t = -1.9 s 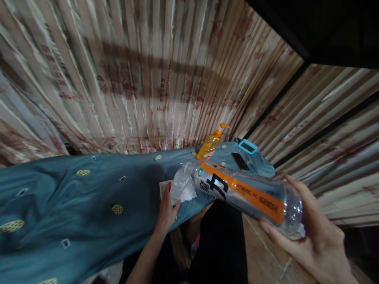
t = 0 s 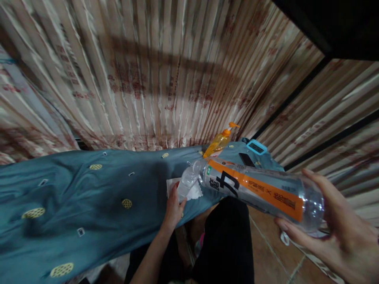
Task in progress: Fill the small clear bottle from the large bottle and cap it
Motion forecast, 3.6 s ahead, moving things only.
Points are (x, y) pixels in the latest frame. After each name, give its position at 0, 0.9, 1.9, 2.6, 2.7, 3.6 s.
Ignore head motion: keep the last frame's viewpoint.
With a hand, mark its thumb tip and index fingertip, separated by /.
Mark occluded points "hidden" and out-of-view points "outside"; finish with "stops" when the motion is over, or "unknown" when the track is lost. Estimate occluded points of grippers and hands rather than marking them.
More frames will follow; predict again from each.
right hand: (282, 213)/(308, 172) (281, 210)/(308, 169) (283, 212)/(308, 171) (275, 212)/(306, 172) (276, 211)/(305, 172) (284, 211)/(310, 170)

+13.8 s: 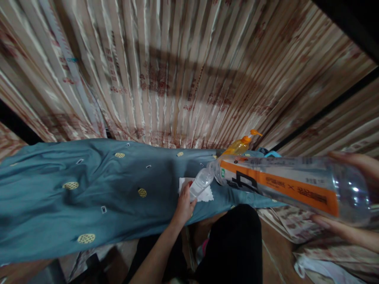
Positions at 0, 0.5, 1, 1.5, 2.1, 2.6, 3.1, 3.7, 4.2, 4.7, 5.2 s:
large clear bottle with orange label: hidden hidden (212, 208) (149, 177) (153, 164) stops
black bottle cap: hidden hidden hidden (220, 181) (220, 181) (220, 181) (220, 181) (224, 181) (215, 167) (208, 170) (208, 170)
left hand: (195, 199)/(193, 182) (195, 200)/(191, 181) (184, 203)/(175, 187) (166, 193)/(152, 183) (163, 181)/(145, 165) (164, 202)/(140, 185) (200, 200)/(190, 177) (196, 197)/(193, 181) stops

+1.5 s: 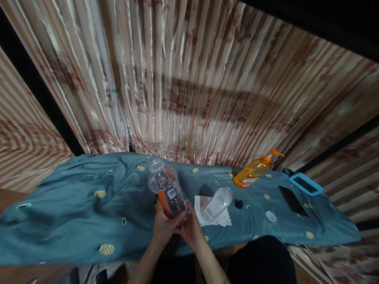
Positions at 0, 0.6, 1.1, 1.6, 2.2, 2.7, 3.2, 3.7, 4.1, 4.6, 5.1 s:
large clear bottle with orange label: (168, 192) (170, 179) (174, 180) stops
black bottle cap: (239, 204) (239, 204) (239, 204) (239, 204) (243, 203) (234, 187) (227, 190) stops
left hand: (182, 210)/(168, 198) (178, 197)/(162, 178) (179, 219)/(158, 199) (216, 222)/(205, 195) (212, 218)/(209, 199) stops
right hand: (188, 202)/(172, 206) (208, 256)/(205, 243) (241, 250)/(236, 241) (243, 212)/(252, 203) (238, 202)/(237, 199) (232, 192)/(225, 182) (230, 194)/(222, 195) (222, 194)/(224, 183) (228, 195)/(224, 191) (221, 195)/(226, 185) (230, 194)/(222, 186)

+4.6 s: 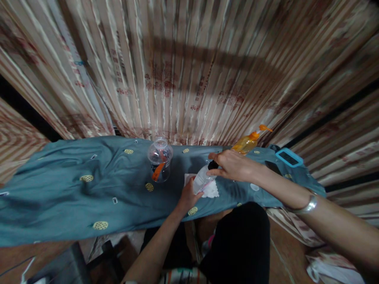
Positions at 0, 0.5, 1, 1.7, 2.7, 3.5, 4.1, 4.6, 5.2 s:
right hand: (208, 172)/(213, 162) (216, 170)/(209, 164) (214, 171)/(209, 167) (209, 169)/(215, 166) (212, 173)/(211, 166) (209, 170)/(215, 165) (208, 169)/(215, 167) (207, 172)/(211, 164) (206, 169)/(211, 165)

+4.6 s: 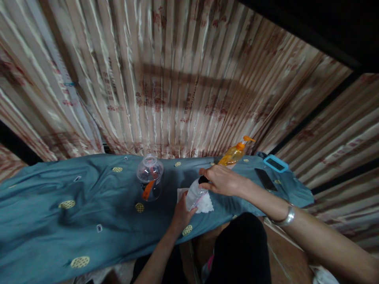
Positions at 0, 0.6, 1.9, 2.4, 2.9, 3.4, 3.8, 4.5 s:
small clear bottle: (195, 194) (194, 194) (195, 194) (197, 192) (217, 191) (228, 183) stops
black bottle cap: (203, 181) (203, 181) (203, 180) (203, 179) (226, 178) (239, 170) stops
left hand: (195, 208)/(192, 193) (194, 208)/(191, 192) (195, 208)/(192, 193) (192, 205)/(192, 192) (196, 212)/(193, 194) (197, 213)/(200, 206) (196, 211)/(199, 204) (157, 200)/(131, 188)
right hand: (199, 186)/(202, 178) (197, 183)/(202, 179) (199, 183)/(197, 176) (186, 203)/(195, 195) (207, 198)/(214, 195) (219, 188)/(227, 186) (221, 206)/(233, 200) (213, 222)/(223, 210)

